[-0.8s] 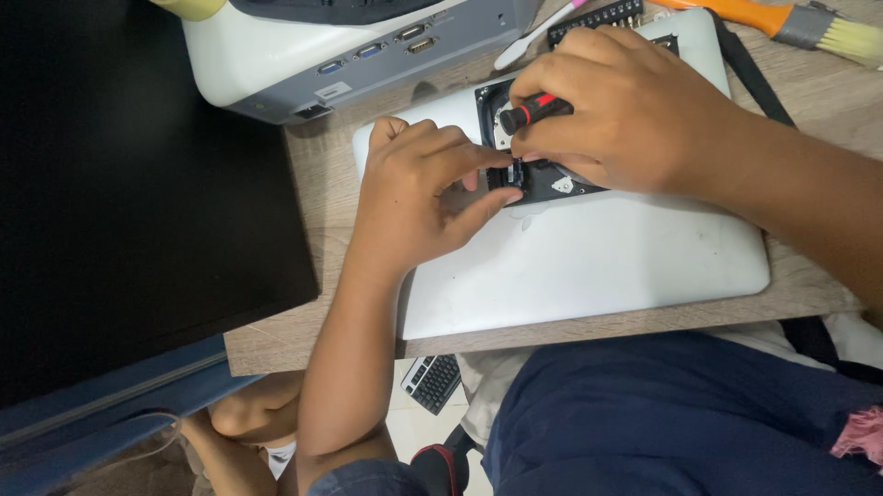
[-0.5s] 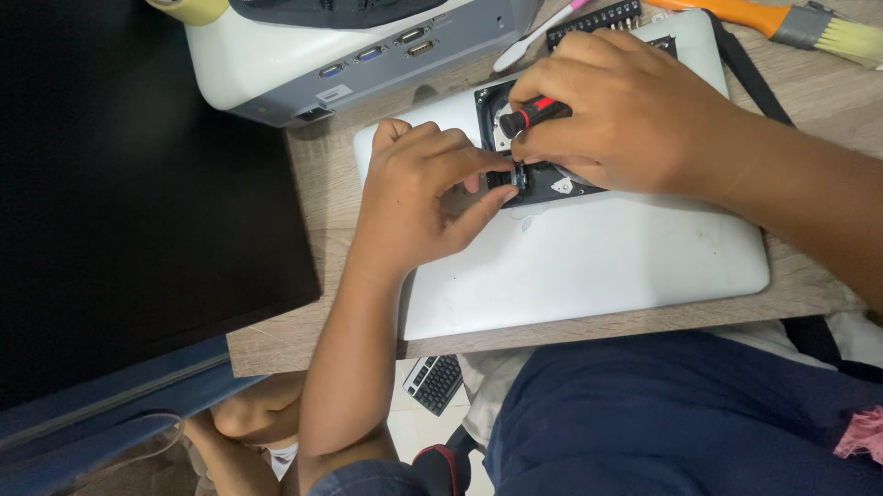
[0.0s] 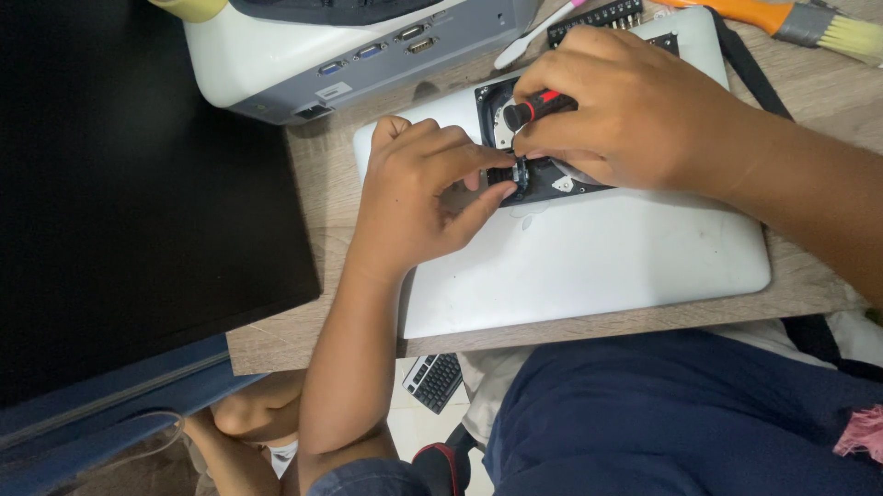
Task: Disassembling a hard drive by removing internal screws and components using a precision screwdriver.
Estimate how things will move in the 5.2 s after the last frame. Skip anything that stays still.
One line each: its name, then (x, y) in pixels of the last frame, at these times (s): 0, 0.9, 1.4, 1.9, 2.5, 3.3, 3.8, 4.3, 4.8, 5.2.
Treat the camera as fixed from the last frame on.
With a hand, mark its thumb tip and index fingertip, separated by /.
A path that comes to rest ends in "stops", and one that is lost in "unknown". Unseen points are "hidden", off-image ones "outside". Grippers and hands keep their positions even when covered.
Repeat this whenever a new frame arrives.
red and black precision screwdriver: (542, 106) (541, 99) (552, 70) (564, 74) (572, 74) (583, 71) (566, 73) (555, 98) (556, 100) (577, 88)
small black hard drive connector: (509, 175) (510, 174) (510, 167) (507, 155) (510, 151) (515, 154) (514, 152) (512, 156) (513, 156) (510, 149)
left hand: (513, 180)/(513, 170) (522, 192)/(513, 160) (521, 176)/(507, 158) (509, 167)/(509, 144) (494, 161)/(498, 138) (511, 180)/(509, 141) (498, 155)/(508, 139) (497, 155)/(501, 144) (496, 152)/(501, 147) (496, 155)/(485, 173)
right hand: (529, 129)/(527, 147) (529, 148)/(527, 143) (526, 137)/(526, 136) (528, 141)/(522, 133) (528, 146)/(523, 132) (532, 127)/(534, 129) (525, 154)/(533, 134) (523, 158)/(531, 146) (519, 158)/(532, 144) (506, 189)/(534, 130)

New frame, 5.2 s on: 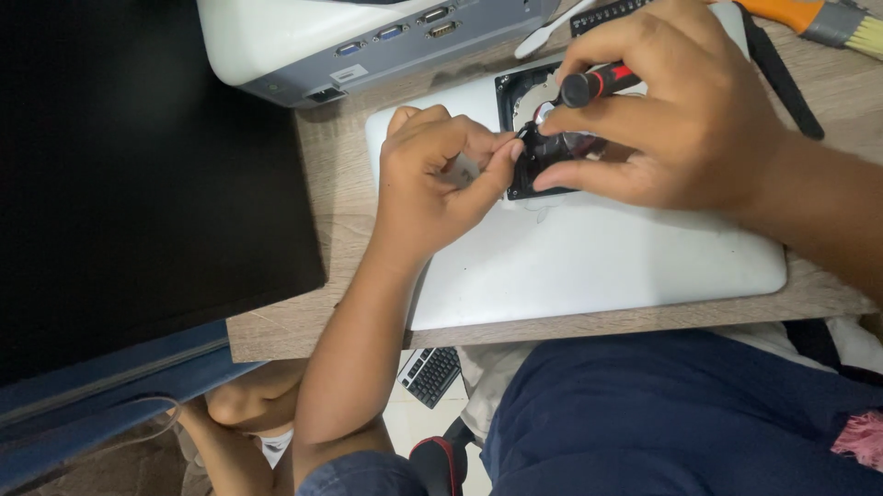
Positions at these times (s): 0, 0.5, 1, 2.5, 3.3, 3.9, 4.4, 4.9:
red and black precision screwdriver: (602, 81) (599, 75) (582, 92) (583, 91) (571, 114) (568, 122) (567, 128) (569, 109)
small black hard drive connector: (530, 142) (535, 135) (529, 160) (526, 164) (518, 169) (523, 167) (527, 168) (532, 167)
left hand: (515, 148)/(502, 165) (522, 144)/(509, 163) (530, 182)/(517, 145) (528, 188)/(524, 156) (508, 170)/(530, 160) (507, 168)/(530, 155) (517, 174)/(521, 170) (521, 170)/(519, 165)
right hand: (523, 183)/(555, 123) (526, 150)/(550, 113) (548, 175)/(546, 128) (554, 139)/(550, 135) (544, 148)/(533, 167) (558, 141)/(547, 168) (556, 150)/(551, 168) (547, 161)/(549, 150)

